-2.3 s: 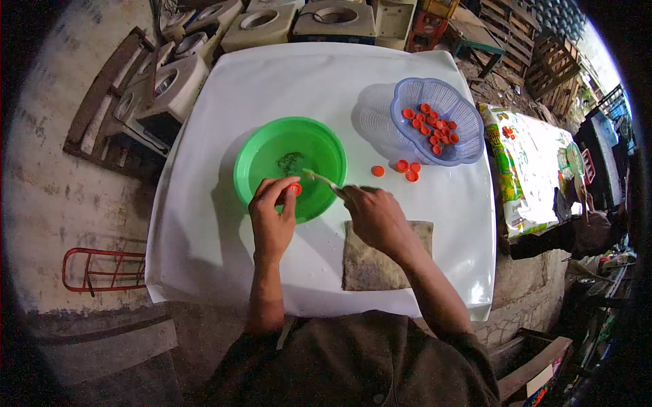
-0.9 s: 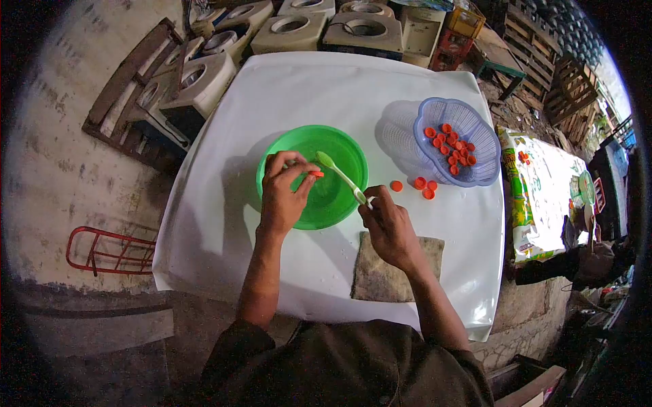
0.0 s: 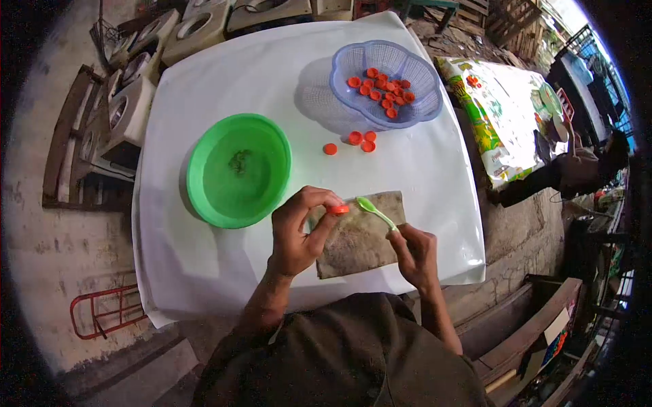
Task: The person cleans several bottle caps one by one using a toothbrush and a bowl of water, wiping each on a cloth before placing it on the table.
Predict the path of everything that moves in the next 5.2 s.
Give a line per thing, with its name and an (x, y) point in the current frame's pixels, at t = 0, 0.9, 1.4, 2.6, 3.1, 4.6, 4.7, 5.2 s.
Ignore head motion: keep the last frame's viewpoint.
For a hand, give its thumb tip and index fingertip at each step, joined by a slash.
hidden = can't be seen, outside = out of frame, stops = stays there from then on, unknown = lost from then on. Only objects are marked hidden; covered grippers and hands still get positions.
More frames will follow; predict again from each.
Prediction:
green and white toothbrush: (381, 215) (387, 228) (374, 254) (367, 244) (369, 244) (271, 177) (283, 171) (300, 174)
red bottle cap: (339, 210) (349, 222) (349, 229) (351, 231) (339, 229) (352, 233) stops
left hand: (340, 212)/(334, 204) (353, 223)/(351, 216) (354, 231)/(351, 225) (348, 230)/(346, 217) (340, 226)/(329, 205) (352, 240)/(347, 219) (355, 240)/(350, 230) (349, 237)/(337, 207)
right hand: (390, 233)/(391, 238) (394, 241)/(394, 240) (386, 256)/(390, 249) (376, 254)/(379, 249) (381, 255)/(384, 251) (310, 191)/(300, 179) (322, 188)/(312, 177) (330, 188)/(325, 178)

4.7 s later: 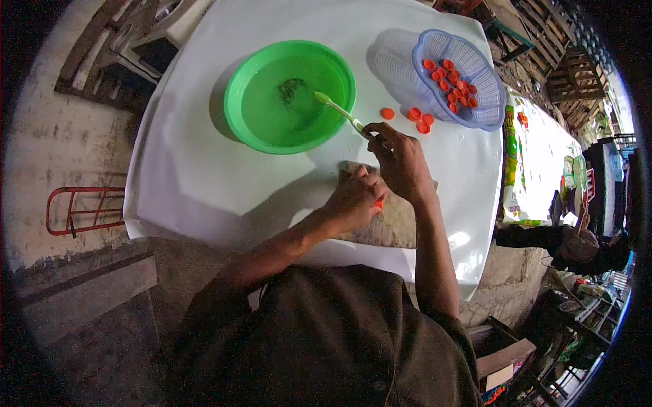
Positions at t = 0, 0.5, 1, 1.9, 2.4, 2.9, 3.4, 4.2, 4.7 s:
green and white toothbrush: (344, 113) (355, 124) (363, 132) stops
red bottle cap: (379, 205) (378, 206) (376, 205) (369, 182) (377, 177) (403, 190) (380, 179) (418, 183) (421, 185)
left hand: (379, 212)/(379, 200) (376, 206)/(378, 172) (379, 193)/(376, 177) (360, 171)/(357, 157) (361, 181)/(354, 168) (355, 174)/(349, 162) (361, 181)/(355, 167) (361, 180)/(363, 170) (358, 172)/(357, 169)
right hand: (376, 146)/(370, 131) (378, 150)/(377, 138) (380, 223)/(383, 201) (368, 191)/(374, 174) (376, 185)/(379, 176) (397, 192)/(404, 185) (377, 196)/(377, 178) (428, 183)/(420, 182) (431, 185)/(419, 184)

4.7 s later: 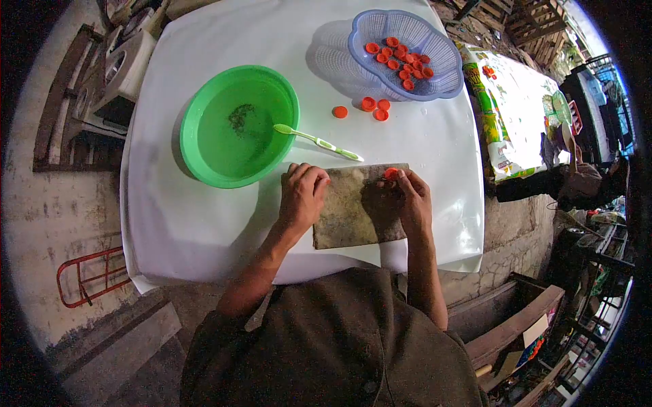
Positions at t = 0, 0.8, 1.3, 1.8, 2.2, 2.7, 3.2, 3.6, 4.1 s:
red bottle cap: (391, 174) (428, 133) (425, 68) hidden hidden hidden hidden hidden hidden
red bottle cap: (339, 112) (339, 112) (339, 112) (339, 112) (346, 119) (324, 150) (289, 204) (307, 198) (275, 190)
left hand: (324, 179)/(322, 178) (295, 198)/(291, 201) (203, 241)/(191, 227) (198, 234)/(202, 204) (199, 217)/(201, 227) (185, 220)/(175, 198) (228, 212)/(232, 199) (189, 211)/(189, 192) (191, 211)/(197, 182)
right hand: (401, 172)/(390, 173) (439, 134)/(426, 135) (427, 71)/(426, 60) (345, 118)/(338, 111) (345, 119)/(344, 110) (333, 154)/(330, 146) (299, 195)/(300, 186) (314, 191)/(315, 185) (278, 195)/(259, 160)

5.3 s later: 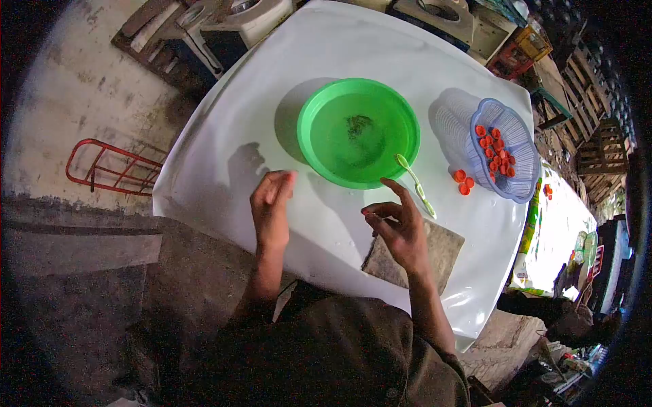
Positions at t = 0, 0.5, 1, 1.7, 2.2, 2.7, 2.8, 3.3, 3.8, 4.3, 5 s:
green and white toothbrush: (416, 183) (416, 183) (418, 177) (398, 149) (390, 169) (413, 206) (421, 203) (448, 250) (448, 261) (446, 267) (438, 275)
red bottle cap: hidden (384, 217) (349, 173) (327, 148) (352, 153) (382, 182) (394, 189) (436, 234) (442, 244) (423, 240) (405, 246)
left hand: (296, 184)/(294, 167) (382, 226)/(388, 196) (354, 188)/(353, 156) (330, 158)/(324, 139) (361, 169)/(349, 141) (387, 203)/(382, 170) (396, 207)/(392, 176) (432, 250)/(442, 223) (438, 259)/(450, 236) (419, 251)/(430, 235) (406, 253)/(413, 241)
right hand: (370, 215)/(383, 183) (400, 203)/(397, 206) (433, 201)/(436, 195) (414, 167)/(415, 163) (421, 211)/(418, 187) (444, 244)/(446, 219) (450, 246)/(454, 222) (460, 289)/(470, 270) (456, 295)/(466, 279) (450, 301)/(456, 287) (439, 296)/(441, 294)

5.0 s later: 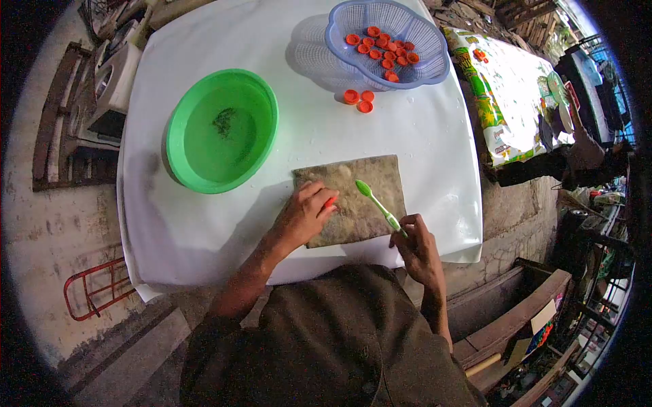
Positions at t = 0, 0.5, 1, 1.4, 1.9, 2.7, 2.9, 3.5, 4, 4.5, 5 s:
green and white toothbrush: (384, 211) (382, 206) (376, 219) (385, 205) (370, 226) (372, 208) (368, 216) (370, 215) (369, 221) (359, 219) (357, 215)
red bottle cap: (330, 202) (337, 195) (352, 200) (340, 197) (347, 203) (329, 196) (336, 203) (331, 210) (319, 186) (325, 209) (326, 204)
left hand: (334, 209)/(334, 193) (338, 197)/(334, 189) (353, 205)/(352, 194) (341, 198)/(343, 188) (346, 204)/(344, 195) (328, 200)/(329, 188) (335, 202)/(330, 191) (330, 211)/(306, 184) (316, 191)/(322, 178) (331, 224)/(325, 193) (336, 223)/(321, 190)
right hand: (397, 232)/(399, 228) (393, 223)/(399, 239) (392, 229)/(398, 240) (398, 219)/(404, 233) (386, 232)/(395, 246) (386, 222)/(390, 234) (382, 225)/(388, 239) (384, 230)/(390, 246) (381, 233)/(391, 251) (378, 233)/(387, 252) (381, 229)/(390, 247)

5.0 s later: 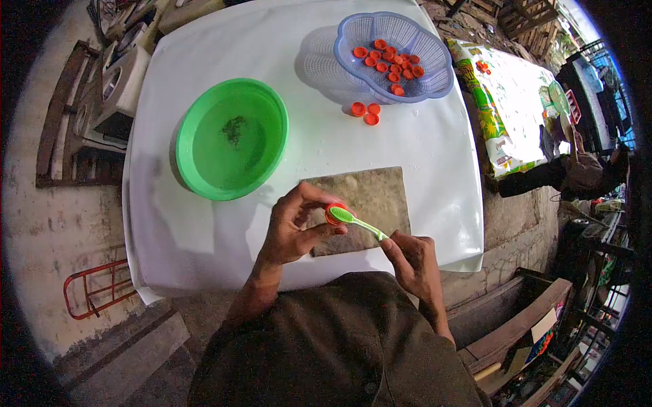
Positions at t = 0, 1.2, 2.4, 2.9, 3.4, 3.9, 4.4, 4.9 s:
green and white toothbrush: (364, 225) (387, 182) (350, 171) (327, 183) (333, 175) (345, 168) (331, 173) (348, 160)
red bottle cap: (335, 214) (352, 210) (341, 197) (329, 195) (334, 193) (342, 194) (329, 196) (337, 189)
left hand: (344, 232)/(331, 200) (358, 216)/(353, 196) (313, 190)/(309, 184) (321, 200)/(314, 192) (322, 201)/(315, 191) (318, 197)/(310, 186) (320, 199)/(317, 188) (307, 190)/(306, 175)
right hand: (386, 238)/(394, 255) (398, 204)/(399, 221) (339, 207)/(342, 192) (338, 206)/(336, 190) (336, 204)/(341, 194) (341, 198)/(350, 193) (333, 205)/(334, 196) (341, 199)/(337, 193)

